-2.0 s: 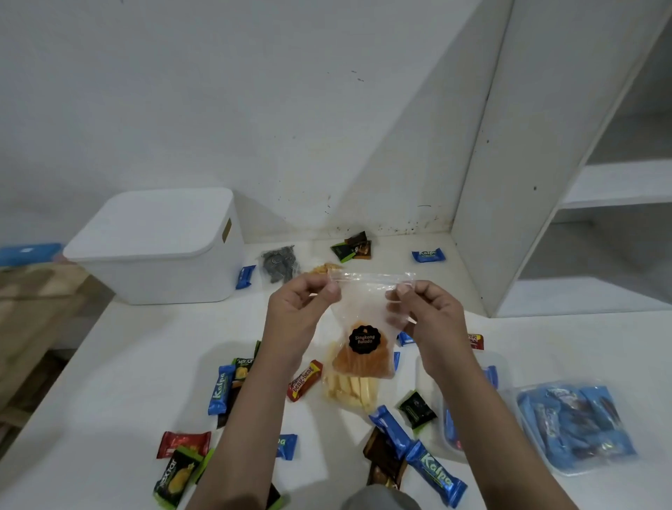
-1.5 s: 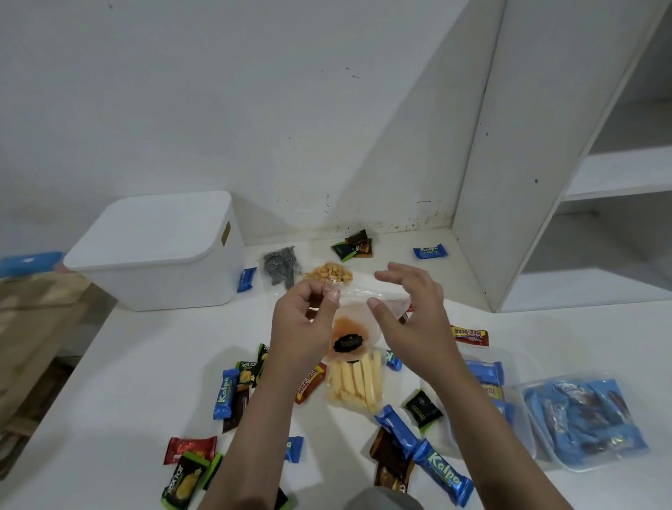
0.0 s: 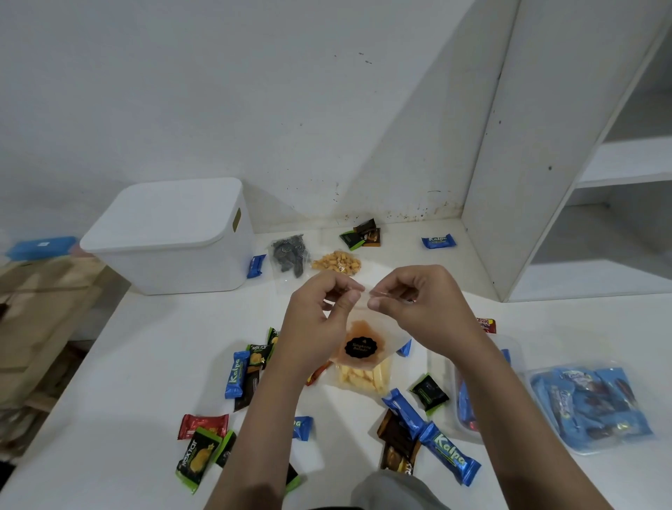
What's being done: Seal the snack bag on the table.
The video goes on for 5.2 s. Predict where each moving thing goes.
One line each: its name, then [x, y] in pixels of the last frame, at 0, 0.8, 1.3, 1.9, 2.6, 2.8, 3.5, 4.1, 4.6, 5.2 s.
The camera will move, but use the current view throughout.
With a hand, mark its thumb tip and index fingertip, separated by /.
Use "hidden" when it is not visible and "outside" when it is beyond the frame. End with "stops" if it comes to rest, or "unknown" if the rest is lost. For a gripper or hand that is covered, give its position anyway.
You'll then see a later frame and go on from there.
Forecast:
clear zip bag of orange chips: [363, 334] [358, 339] [359, 335] [352, 335] [347, 336] [348, 338] [350, 335] [356, 343] [361, 342] [367, 340]
left hand: [355, 291]/[365, 292] [351, 289]/[359, 295] [348, 286]/[352, 291] [343, 289]/[347, 294] [345, 292]/[348, 296] [345, 292]/[348, 296] [342, 290]/[343, 294] [349, 297]/[352, 300] [358, 293]/[361, 297] [357, 296]/[361, 300]
right hand: [366, 298]/[368, 297] [361, 292]/[363, 299] [368, 286]/[368, 296] [358, 288]/[358, 296] [351, 294]/[354, 298] [352, 293]/[355, 300] [361, 290]/[363, 299] [359, 295]/[360, 301] [363, 292]/[366, 297] [371, 293]/[372, 300]

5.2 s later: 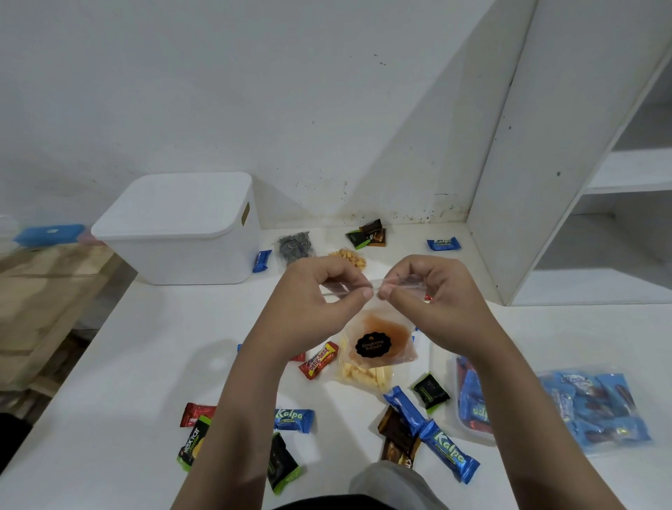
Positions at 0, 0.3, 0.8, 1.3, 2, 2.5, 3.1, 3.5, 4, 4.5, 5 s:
clear zip bag of orange chips: [376, 330] [369, 323] [367, 323] [370, 321] [363, 327] [353, 317] [325, 331] [357, 318] [361, 316] [358, 319] [376, 305]
left hand: [368, 288]/[372, 291] [361, 278]/[365, 286] [356, 279]/[357, 286] [350, 278]/[354, 285] [347, 283]/[343, 293] [329, 278]/[323, 267] [319, 282]/[319, 256] [341, 284]/[351, 303] [349, 294]/[352, 302] [340, 302]/[349, 310] [376, 338]/[365, 306]
right hand: [381, 286]/[382, 292] [375, 285]/[374, 286] [368, 276]/[366, 280] [375, 274]/[374, 274] [368, 276]/[361, 281] [371, 266]/[359, 265] [352, 301]/[349, 305] [354, 300]/[354, 307] [353, 312]/[352, 310] [361, 308]/[357, 314] [405, 271]/[392, 276]

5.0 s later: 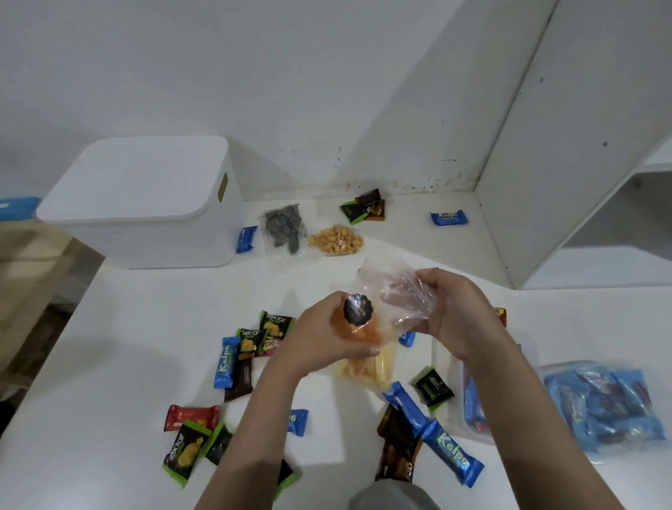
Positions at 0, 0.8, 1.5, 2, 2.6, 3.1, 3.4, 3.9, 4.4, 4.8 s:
clear zip bag of orange chips: [378, 305] [407, 270] [401, 267] stops
clear zip bag of small golden crackers: [334, 241] [334, 241] [335, 236] [370, 219] [404, 217] [411, 223] [407, 225] [401, 229] [358, 281] [354, 296]
left hand: [380, 352]/[366, 310] [398, 252]/[370, 240] [313, 238]/[310, 237] [344, 188]/[344, 172] [390, 265]/[380, 261] [383, 281]/[338, 280] [362, 284]/[343, 279] [338, 291]/[338, 255] [331, 229]/[336, 240] [328, 239]/[336, 244]
right hand: [416, 271]/[399, 276] [429, 248]/[440, 236] [354, 252]/[352, 232] [360, 243]/[385, 208] [401, 234]/[391, 216] [441, 201]/[429, 209] [436, 198]/[424, 207] [437, 205]/[425, 212] [379, 245]/[375, 248] [385, 238]/[394, 226]

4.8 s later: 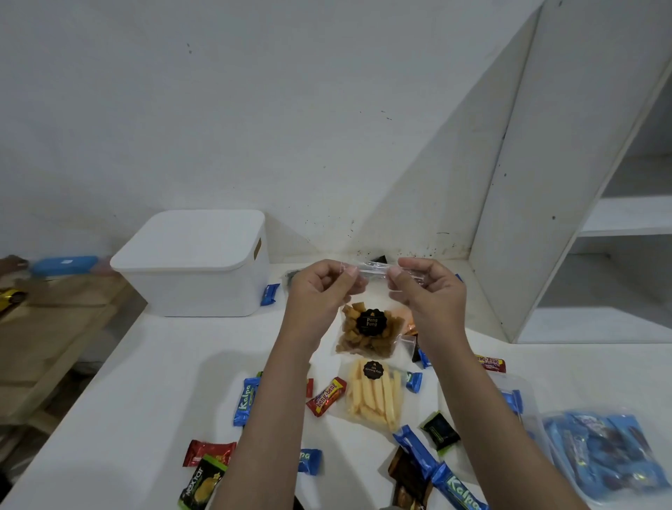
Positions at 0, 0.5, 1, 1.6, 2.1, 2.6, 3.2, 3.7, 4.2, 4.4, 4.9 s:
clear zip bag of small golden crackers: [371, 314] [365, 320] [357, 326] [367, 328] [368, 333] [366, 332] [379, 339] [375, 337] [372, 334] [374, 336] [370, 325]
left hand: [354, 268]/[359, 272] [338, 273]/[348, 279] [346, 279]/[351, 286] [364, 282]/[367, 285] [364, 287]/[372, 293] [357, 287]/[366, 293] [373, 298]/[374, 298] [367, 293]/[369, 298] [368, 293]/[369, 300] [373, 291]/[373, 298] [362, 287]/[365, 292]
right hand: [393, 269]/[398, 260] [387, 272]/[394, 263] [362, 283]/[366, 288] [376, 285]/[381, 292] [375, 289]/[380, 296] [371, 289]/[376, 294] [383, 292]/[384, 299] [377, 290]/[377, 297] [377, 293]/[377, 299] [377, 292]/[381, 299] [383, 284]/[384, 286]

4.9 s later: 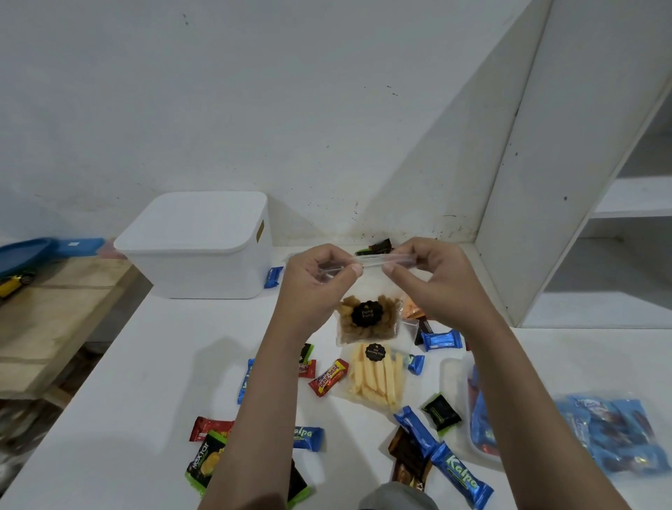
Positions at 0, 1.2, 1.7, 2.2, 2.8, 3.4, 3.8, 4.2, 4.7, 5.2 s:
clear zip bag of small golden crackers: [369, 305] [374, 314] [376, 311] [374, 313] [384, 313] [363, 330] [350, 324] [356, 326] [360, 326] [378, 316]
left hand: [361, 267]/[363, 271] [368, 272]/[369, 280] [372, 266]/[371, 273] [363, 271]/[364, 282] [374, 268]/[369, 274] [337, 270]/[348, 284] [356, 282]/[355, 295] [360, 283]/[358, 300] [353, 289]/[360, 301] [378, 332]/[354, 325]
right hand: [382, 264]/[383, 266] [380, 271]/[376, 270] [374, 265]/[373, 269] [386, 260]/[372, 262] [388, 260]/[373, 268] [365, 290]/[352, 279] [353, 297]/[359, 300] [360, 307]/[361, 303] [377, 299]/[366, 306] [410, 279]/[402, 282]

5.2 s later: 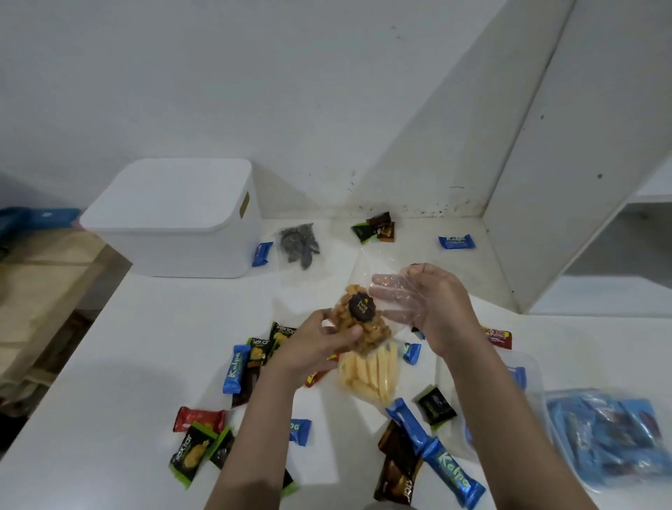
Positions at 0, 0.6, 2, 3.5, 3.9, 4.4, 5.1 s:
clear zip bag of dark chips: [299, 249] [299, 249] [276, 250] [155, 297] [146, 325] [150, 333] [140, 327]
left hand: [369, 331]/[344, 317] [362, 291]/[331, 286] [272, 259]/[275, 254] [123, 234]/[110, 247] [142, 253]/[131, 265] [157, 257]/[141, 267] [123, 255]/[127, 264]
right hand: [408, 272]/[398, 276] [398, 277]/[406, 266] [301, 260]/[320, 249] [176, 240]/[192, 253] [165, 266]/[156, 276] [169, 268]/[156, 281] [175, 268]/[152, 279]

